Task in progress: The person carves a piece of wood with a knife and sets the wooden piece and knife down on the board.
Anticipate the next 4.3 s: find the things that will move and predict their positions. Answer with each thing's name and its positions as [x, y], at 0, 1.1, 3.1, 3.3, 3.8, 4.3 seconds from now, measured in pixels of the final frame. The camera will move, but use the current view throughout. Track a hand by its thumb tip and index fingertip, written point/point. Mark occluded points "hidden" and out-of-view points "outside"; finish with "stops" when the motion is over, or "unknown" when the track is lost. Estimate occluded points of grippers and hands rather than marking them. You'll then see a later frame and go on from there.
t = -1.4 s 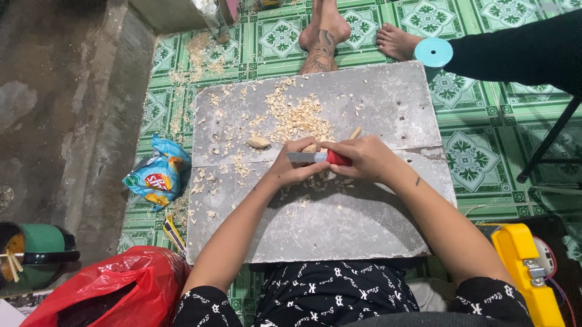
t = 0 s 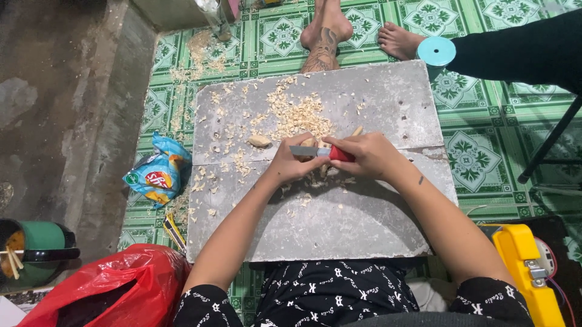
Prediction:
red-handled knife: [326, 153] [327, 145] [352, 122] [372, 101] [376, 59] [373, 82]
oval carved wooden piece: [307, 144] [302, 151] [375, 70] [375, 70] [369, 69] hidden
left hand: [331, 159]/[313, 157] [328, 153]/[302, 159] [244, 295]/[258, 292] [232, 273]/[246, 269] unknown
right hand: [332, 163]/[323, 141] [333, 155]/[327, 132] [358, 136]/[358, 122] [372, 115]/[375, 101] [380, 78]/[378, 44] [373, 92]/[369, 70]

